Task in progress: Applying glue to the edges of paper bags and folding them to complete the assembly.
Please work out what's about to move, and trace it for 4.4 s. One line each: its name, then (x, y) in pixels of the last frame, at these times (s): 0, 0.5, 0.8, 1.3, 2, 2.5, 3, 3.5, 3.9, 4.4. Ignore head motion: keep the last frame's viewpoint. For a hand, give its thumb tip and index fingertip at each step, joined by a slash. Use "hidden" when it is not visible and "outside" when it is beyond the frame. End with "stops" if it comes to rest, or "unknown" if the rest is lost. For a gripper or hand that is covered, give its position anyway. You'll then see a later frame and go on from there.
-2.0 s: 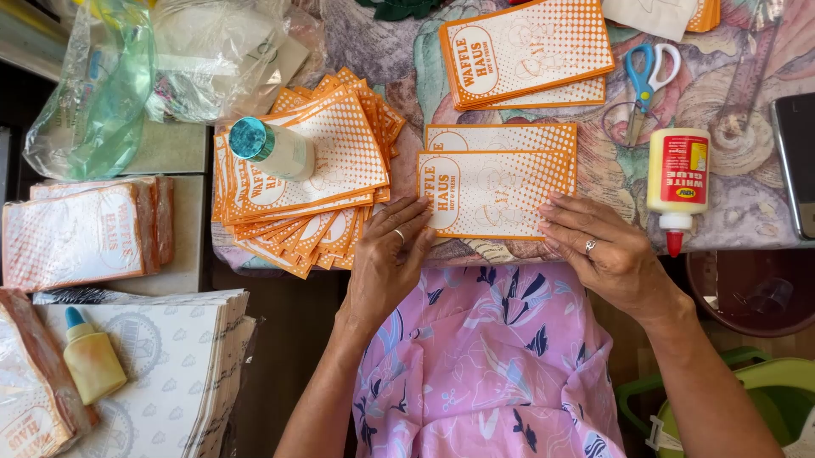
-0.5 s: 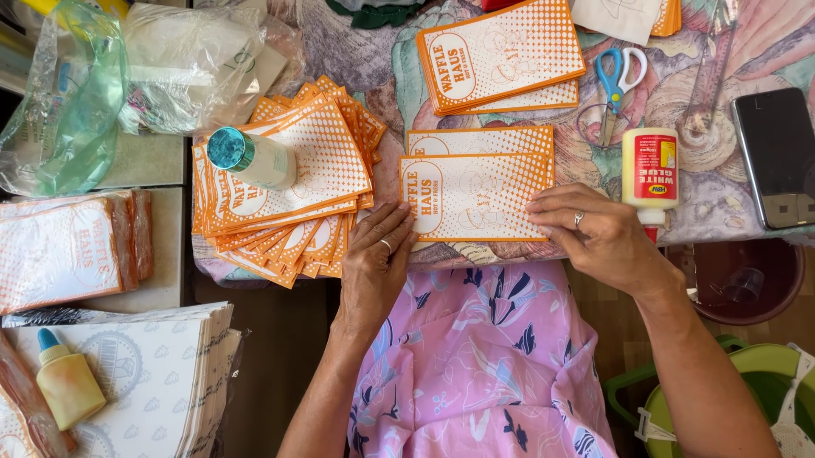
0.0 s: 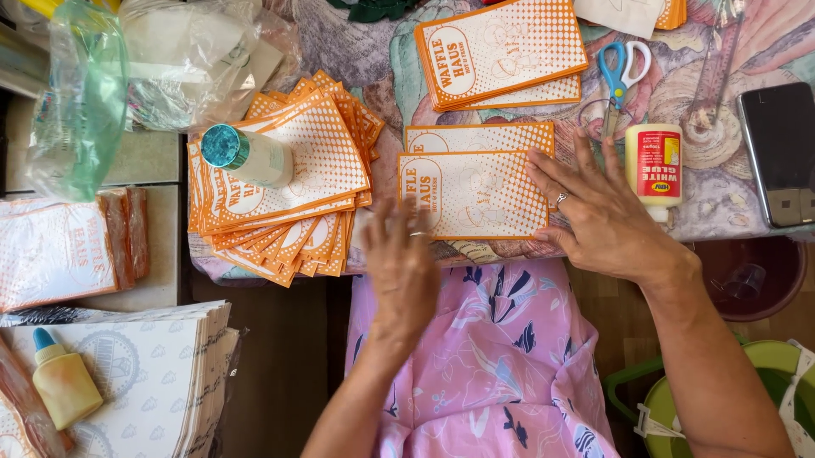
orange and white Waffle Haus paper bag: (474, 196) (472, 195) (474, 193) (470, 196) (290, 176) stops
orange and white Waffle Haus paper bag: (480, 140) (480, 140) (480, 140) (480, 140) (480, 140) (480, 140) (484, 166) (492, 166) (495, 197) (503, 196)
small translucent bottle with teal cap: (248, 155) (248, 155) (248, 155) (248, 155) (125, 190) (247, 162) stops
left hand: (412, 238)/(424, 208) (448, 192)/(447, 148) (418, 186)/(398, 157) (414, 203)/(412, 182) (172, 166)/(71, 196) (374, 203)/(379, 194) (465, 212)/(463, 185) (471, 183)/(458, 191) (458, 139)/(447, 136) (546, 286)/(557, 275)
right hand: (539, 234)/(527, 164) (537, 238)/(526, 158) (540, 236)/(526, 163) (455, 271)/(449, 209) (284, 241)/(276, 188) (525, 204)/(512, 169) (584, 196)/(579, 169) (605, 192)/(596, 180) (550, 203)/(515, 198) (524, 205)/(518, 188)

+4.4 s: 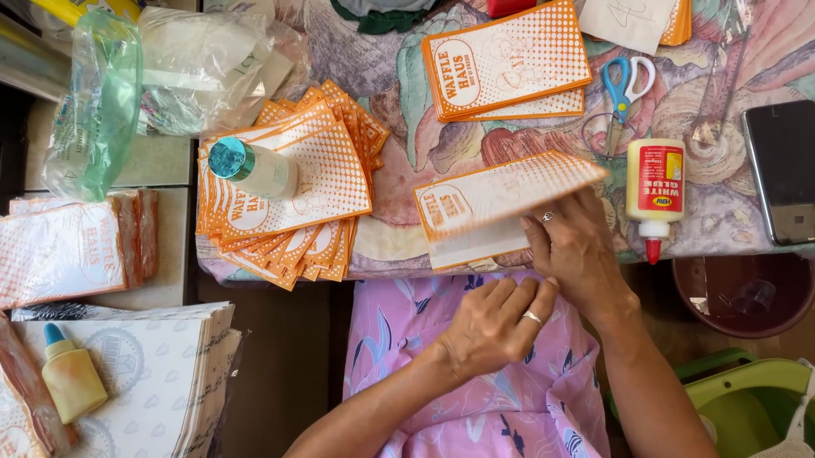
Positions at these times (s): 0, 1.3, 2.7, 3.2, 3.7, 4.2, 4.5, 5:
orange and white Waffle Haus paper bag: (503, 206) (488, 196) (468, 206) (476, 205) stops
left hand: (542, 296)/(554, 286) (479, 196)/(487, 181) (437, 239)/(433, 233) (438, 252)/(432, 237) (440, 251)/(437, 236) (443, 249)/(437, 235) stops
right hand: (524, 215)/(518, 198) (469, 275)/(462, 257) (444, 276)/(428, 252) (446, 276)/(430, 253) (516, 270)/(513, 242) (477, 277)/(473, 246) (464, 276)/(455, 251) (451, 283)/(421, 261)

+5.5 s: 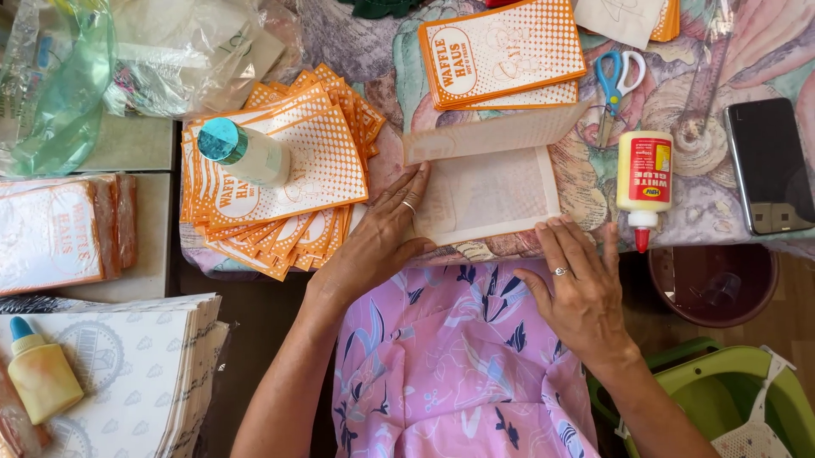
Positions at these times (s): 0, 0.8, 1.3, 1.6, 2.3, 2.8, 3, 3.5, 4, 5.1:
orange and white Waffle Haus paper bag: (488, 184) (488, 195) (489, 194) (491, 191) (488, 198) (488, 197) (485, 196) (482, 197) (481, 200) (475, 192)
white glue bottle with red label and nozzle: (644, 178) (644, 178) (644, 178) (644, 178) (644, 178) (644, 178) (644, 178) (644, 178) (644, 178) (644, 152)
left hand: (438, 245)/(428, 167) (444, 243)/(433, 179) (445, 244)/(430, 164) (443, 245)/(428, 164) (511, 219)/(503, 235) (506, 204)/(510, 199) (515, 203)/(510, 201) (535, 243)/(522, 184) (533, 243)/(523, 186) (525, 237)/(503, 160)
right hand: (513, 270)/(539, 225) (482, 287)/(460, 239) (539, 273)/(568, 219) (527, 271)/(566, 218) (571, 246)/(551, 207) (559, 233)/(556, 220) (553, 233)/(557, 224) (562, 223)/(560, 217) (559, 231)/(561, 214) (647, 163)/(685, 147)

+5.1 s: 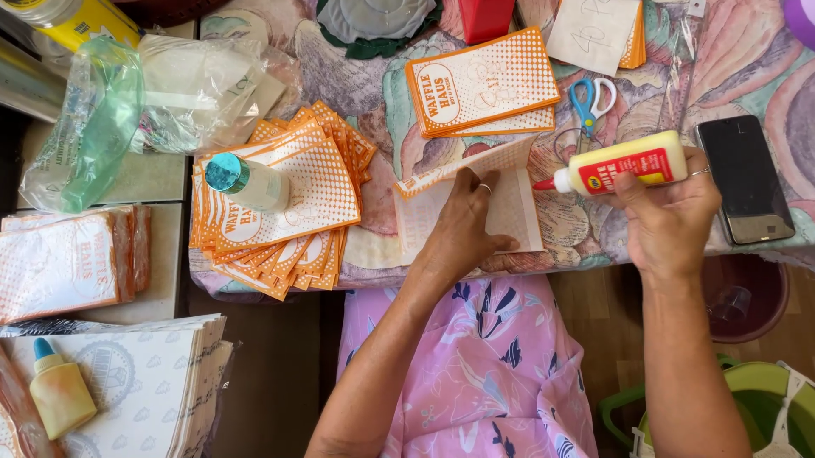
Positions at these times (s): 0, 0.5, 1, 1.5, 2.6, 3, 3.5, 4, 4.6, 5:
white glue bottle with red label and nozzle: (621, 165) (597, 155) (607, 210) (629, 223) (483, 244) (639, 189) (621, 193) stops
left hand: (517, 249)/(493, 177) (521, 271)/(494, 173) (519, 277)/(491, 174) (514, 251)/(492, 175) (473, 153)/(487, 186) (505, 209)/(497, 189) (456, 283)/(456, 277) (429, 261)/(434, 250) (429, 257)/(431, 249) (431, 259)/(429, 254)
right hand: (623, 175)/(659, 160) (585, 163)/(626, 152) (601, 219)/(634, 202) (625, 232)/(662, 216) (485, 255)/(513, 231) (646, 169)/(662, 160) (582, 221)/(590, 218) (533, 253)/(528, 244) stops

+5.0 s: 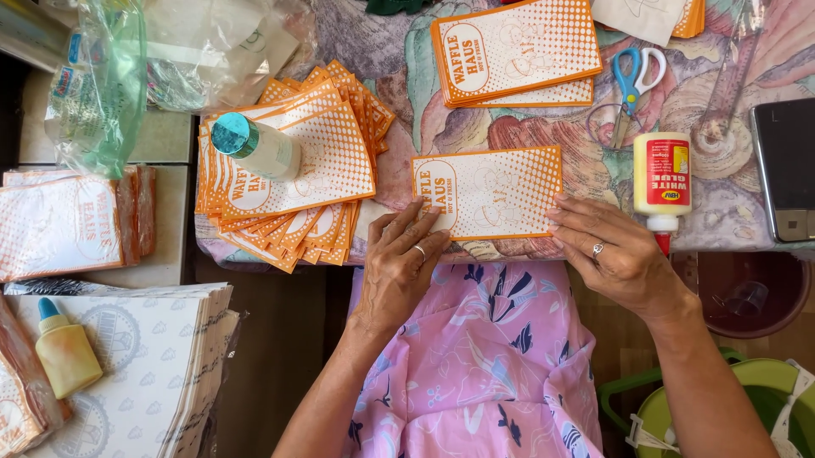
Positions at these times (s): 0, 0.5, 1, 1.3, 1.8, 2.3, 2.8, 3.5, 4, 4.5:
orange and white Waffle Haus paper bag: (486, 193) (486, 194) (487, 195) (486, 195) (488, 196) (490, 194) (488, 194) (483, 197) (470, 80) (303, 154)
small translucent bottle with teal cap: (256, 146) (256, 146) (256, 146) (256, 146) (256, 146) (256, 146) (256, 146) (256, 146) (217, 150) (243, 143)
left hand: (447, 239)/(445, 234) (446, 239)/(446, 236) (444, 240)/(448, 235) (441, 242)/(442, 237) (483, 246)/(472, 232) (457, 204)/(464, 182) (501, 193)/(502, 145) (481, 241)/(451, 194) (254, 149)/(176, 138) (267, 140)/(162, 124)
right hand: (554, 239)/(551, 233) (562, 225)/(558, 223) (557, 227)/(559, 225) (562, 228)/(558, 227) (568, 232)/(544, 159) (567, 229)/(547, 157) (562, 231)/(544, 157) (482, 279)/(478, 195) (445, 165)/(432, 150) (298, 202)/(305, 150)

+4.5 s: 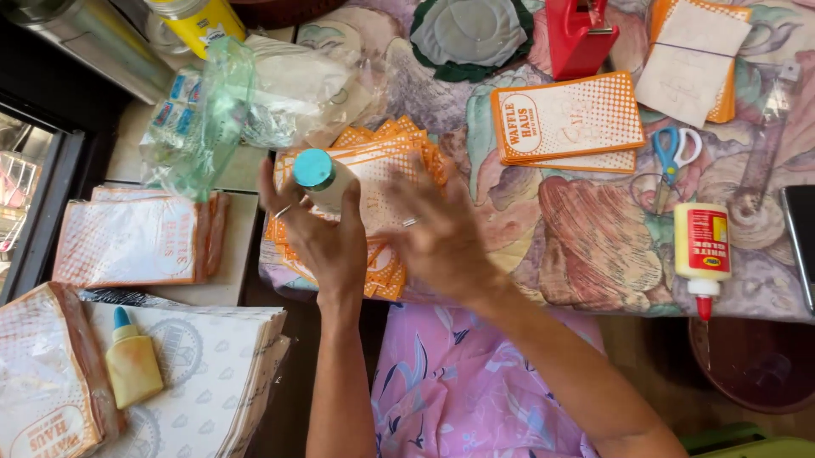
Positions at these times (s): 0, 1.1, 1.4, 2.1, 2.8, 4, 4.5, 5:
orange and white Waffle Haus paper bag: (568, 117) (542, 249) (547, 248) (554, 251) (548, 250) (533, 236) stops
white glue bottle with red label and nozzle: (703, 248) (703, 248) (703, 248) (703, 248) (703, 248) (691, 232) (686, 219) (695, 267)
left hand: (349, 179)/(269, 160) (537, 287)/(534, 289) (529, 282)/(528, 280) (610, 332)/(613, 339) (565, 269)/(568, 268) (583, 269)/(578, 215) stops
right hand: (368, 237)/(380, 191) (593, 290)/(580, 278) (667, 289)/(659, 274) (628, 278)/(589, 261) (643, 292)/(628, 279) (670, 243)/(711, 230) (665, 228)/(703, 220) (683, 279)/(711, 263)

